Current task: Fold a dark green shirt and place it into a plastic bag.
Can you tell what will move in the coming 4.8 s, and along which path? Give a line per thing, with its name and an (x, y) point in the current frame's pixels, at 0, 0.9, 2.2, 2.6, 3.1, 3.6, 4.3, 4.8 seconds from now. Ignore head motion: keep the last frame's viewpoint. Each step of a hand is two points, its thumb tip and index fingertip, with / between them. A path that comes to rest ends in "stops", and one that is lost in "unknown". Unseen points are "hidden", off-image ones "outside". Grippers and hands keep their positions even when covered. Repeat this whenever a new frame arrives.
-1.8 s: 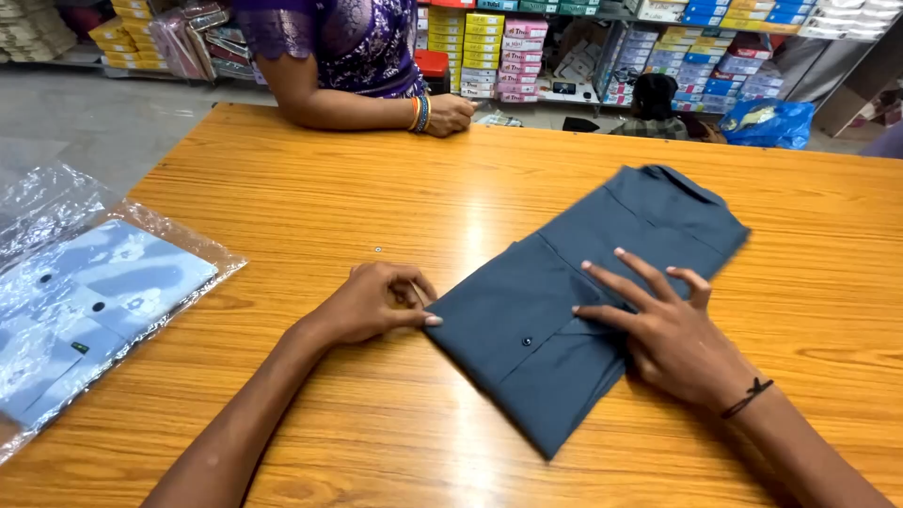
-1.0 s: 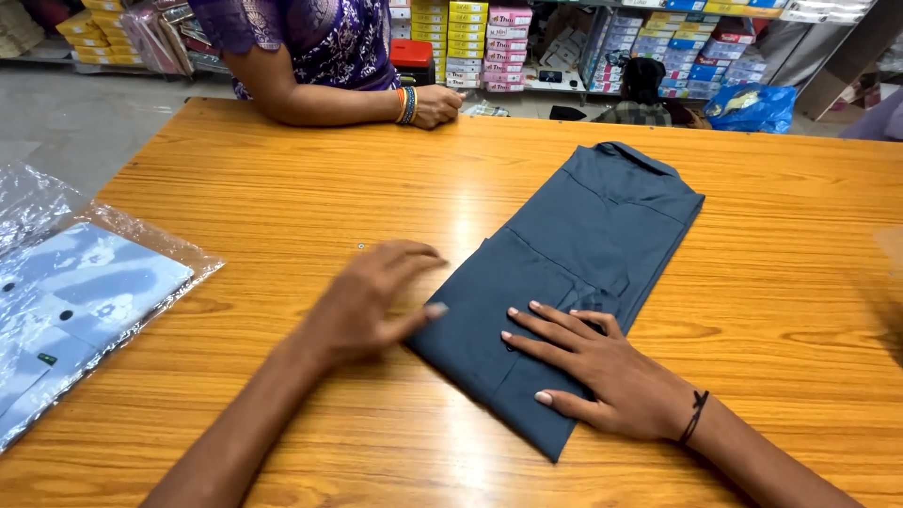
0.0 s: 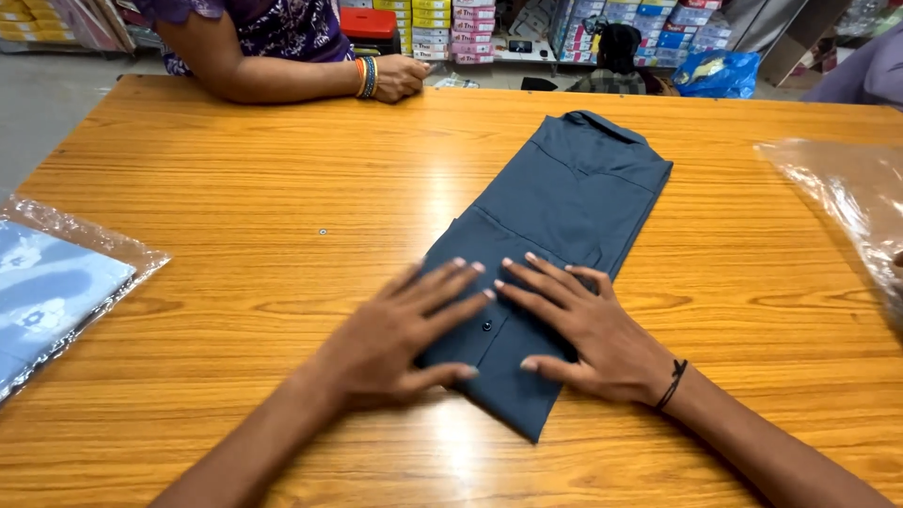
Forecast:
left hand: (471, 387)/(488, 296) (494, 404)/(510, 335) (487, 381)/(496, 324) (488, 399)/(503, 342) (485, 420)/(515, 360) (490, 434)/(530, 385) (469, 371)/(481, 289) (481, 434)/(511, 354)
right hand: (521, 366)/(502, 283) (577, 303)/(562, 282) (567, 295)/(556, 272) (553, 316)/(548, 267) (560, 299)/(554, 250) (538, 336)/(508, 281) stops

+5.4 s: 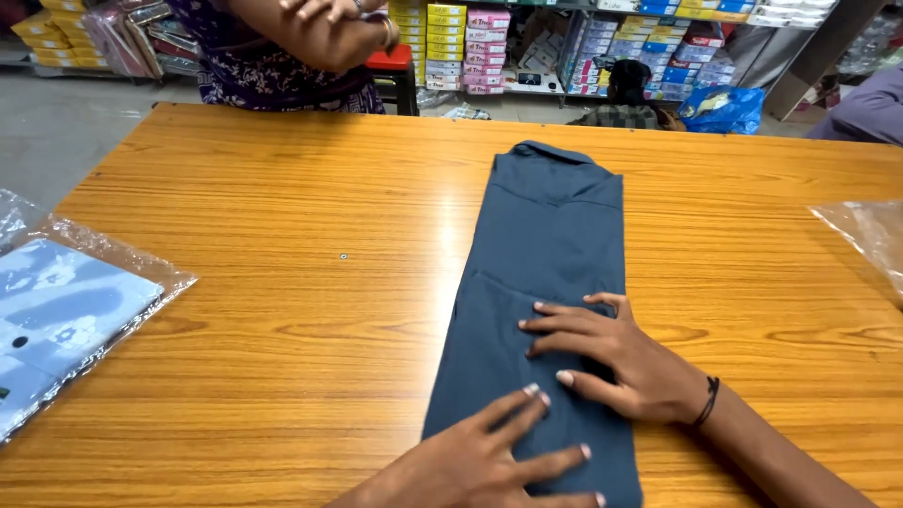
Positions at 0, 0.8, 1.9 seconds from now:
right hand: (565, 380)/(537, 352) (542, 398)/(500, 354) (550, 412)/(506, 374)

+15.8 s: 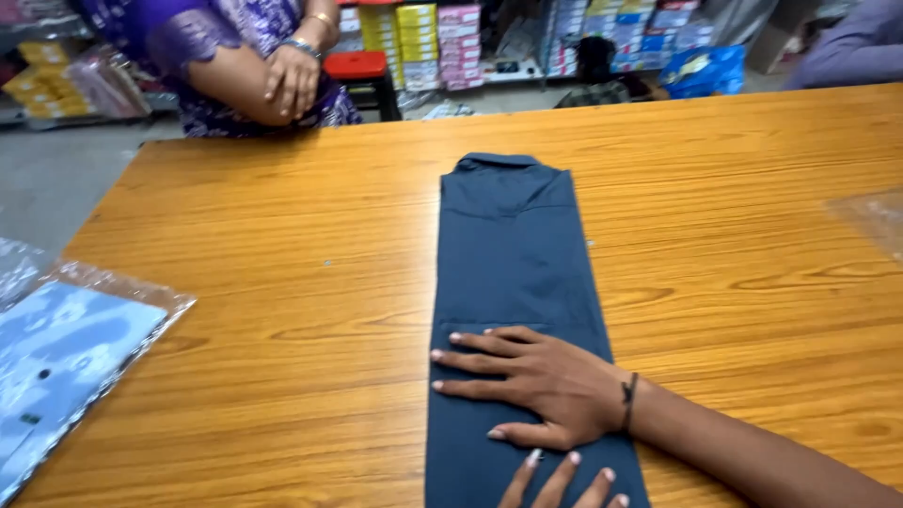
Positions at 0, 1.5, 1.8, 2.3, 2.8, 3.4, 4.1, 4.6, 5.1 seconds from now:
dark green shirt: (519, 325) (523, 330) (525, 330) (522, 340) (524, 330) (521, 317) (508, 288) (511, 291) (508, 264)
left hand: outside/(619, 485) outside/(607, 496) (574, 492)/(595, 485) outside (572, 501)/(598, 468) (601, 438)/(622, 396) (506, 227)/(512, 219) (472, 238)/(459, 230) (432, 199)/(435, 180)
right hand: (496, 432)/(440, 383) (501, 430)/(444, 378) (500, 431)/(446, 377) (516, 429)/(458, 381) (510, 431)/(450, 374) (527, 383)/(468, 345) (556, 231)/(538, 248) (548, 253)/(544, 253) (570, 207)/(550, 202)

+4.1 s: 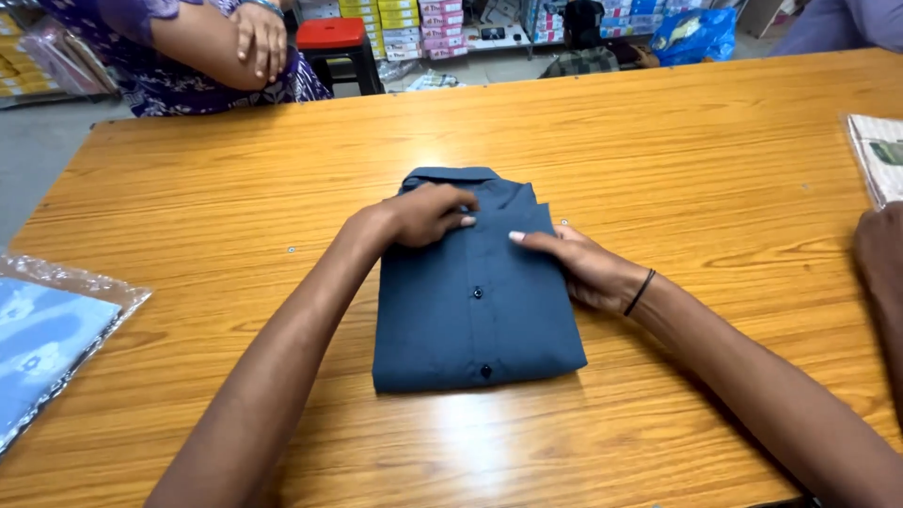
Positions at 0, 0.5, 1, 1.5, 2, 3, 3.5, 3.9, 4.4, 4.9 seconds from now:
dark green shirt: (476, 286) (479, 289) (471, 264) (488, 274) (488, 274) (477, 292) (471, 304) (458, 321) (459, 330) (464, 329)
left hand: (472, 222)/(478, 213) (435, 236)/(423, 227) (385, 199)/(389, 176) (401, 263)/(403, 248) (437, 346)/(443, 347) (424, 357)/(431, 357) (407, 390)/(377, 351) (398, 426)/(364, 371) (442, 316)/(424, 263) (448, 330)/(421, 264)
right hand: (521, 227)/(505, 243) (515, 250)/(512, 248) (534, 202)/(514, 196) (535, 228)/(523, 193) (531, 209)/(522, 176) (498, 233)/(526, 183) (504, 245)/(532, 197) (477, 350)/(454, 279) (448, 301)/(443, 247) (454, 304)/(451, 243)

